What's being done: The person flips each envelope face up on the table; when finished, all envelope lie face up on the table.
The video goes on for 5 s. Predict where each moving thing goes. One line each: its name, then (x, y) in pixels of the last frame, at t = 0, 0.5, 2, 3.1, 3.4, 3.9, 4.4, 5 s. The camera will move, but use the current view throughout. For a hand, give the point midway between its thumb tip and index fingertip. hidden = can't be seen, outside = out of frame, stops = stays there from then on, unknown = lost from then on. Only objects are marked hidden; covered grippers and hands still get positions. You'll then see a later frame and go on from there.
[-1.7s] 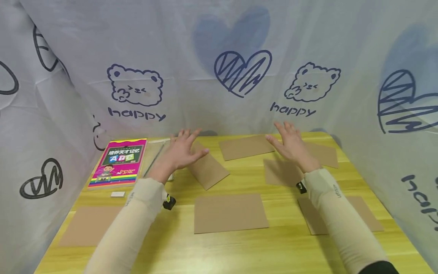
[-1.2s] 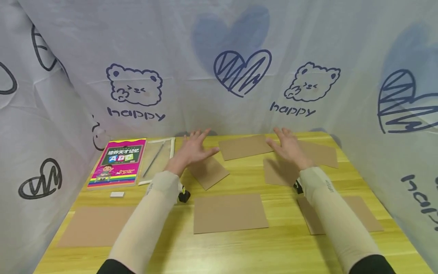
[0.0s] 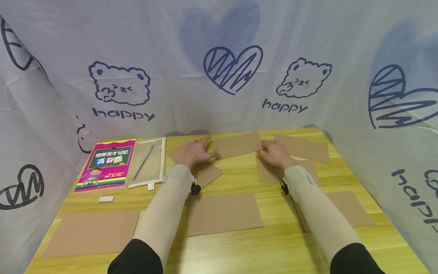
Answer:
brown kraft envelope: (237, 145) (237, 145) (236, 145) (237, 144) (237, 143) (240, 140) (240, 138) (238, 136)
right hand: (256, 144) (256, 146) (255, 144) (257, 144) (258, 143) (258, 139) (258, 134) (258, 130)

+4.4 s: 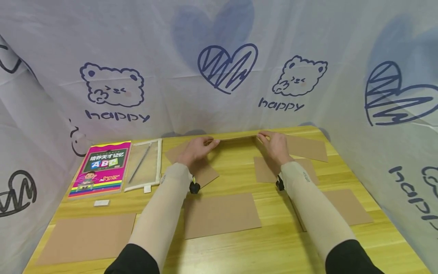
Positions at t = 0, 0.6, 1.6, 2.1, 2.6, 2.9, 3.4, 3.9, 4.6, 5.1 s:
left hand: (215, 139) (213, 136) (209, 129) (209, 133) (210, 137) (212, 143) (213, 149) (214, 155) (215, 156) (229, 146)
right hand: (255, 134) (255, 130) (255, 127) (253, 129) (248, 135) (246, 140) (244, 143) (242, 145) (243, 145) (267, 139)

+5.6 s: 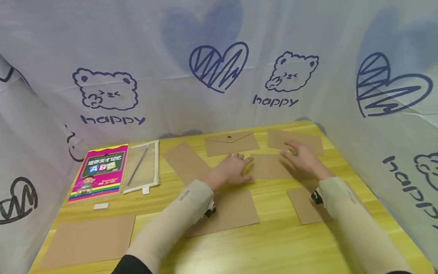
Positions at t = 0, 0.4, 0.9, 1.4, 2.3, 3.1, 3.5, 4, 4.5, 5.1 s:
brown kraft envelope: (279, 167) (279, 167) (281, 165) (282, 166) (285, 164) (285, 160) (285, 159) (286, 160) (291, 160) (281, 147)
left hand: (251, 165) (259, 171) unknown
right hand: (278, 146) (289, 153) (295, 156) (294, 155) (297, 152) (299, 146) (297, 141) (293, 135) (289, 132) (273, 142)

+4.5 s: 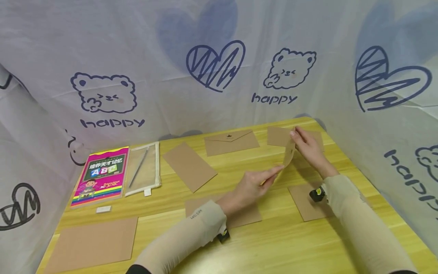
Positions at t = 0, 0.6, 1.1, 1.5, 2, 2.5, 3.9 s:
brown kraft envelope: (286, 158) (274, 146) (267, 142) (262, 153) (257, 156) (254, 158) (252, 165)
left hand: (275, 170) (271, 167) (267, 162) (241, 137) (233, 134) (227, 142) (220, 154)
right hand: (289, 129) (273, 140) (276, 141) (271, 144) (265, 145) (273, 145) (270, 151)

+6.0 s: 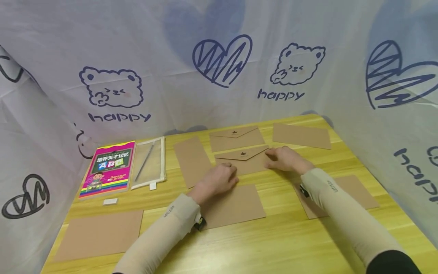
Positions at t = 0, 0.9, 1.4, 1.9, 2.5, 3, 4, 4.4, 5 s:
brown kraft envelope: (244, 161) (244, 161) (252, 156) stops
left hand: (234, 175) (230, 160) (247, 148) (265, 140) (277, 145) (280, 144) (280, 143) (279, 145) (270, 130)
right hand: (261, 156) (261, 156) (283, 143) (308, 142) (313, 145) (314, 145) (323, 141) (327, 144) (326, 143)

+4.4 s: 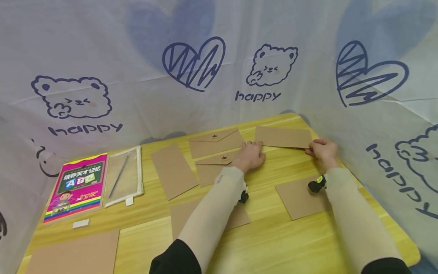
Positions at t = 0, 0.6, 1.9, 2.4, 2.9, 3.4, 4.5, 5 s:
brown kraft envelope: (283, 138) (282, 138) (274, 132) (281, 126) (280, 127) (278, 128) (276, 140) (274, 141)
left hand: (260, 146) (250, 132) (257, 131) (267, 131) (273, 133) (262, 127) (245, 125) (247, 130)
right hand: (305, 142) (305, 142) (287, 127) (272, 119) (275, 123) (295, 126) (303, 128) (295, 129)

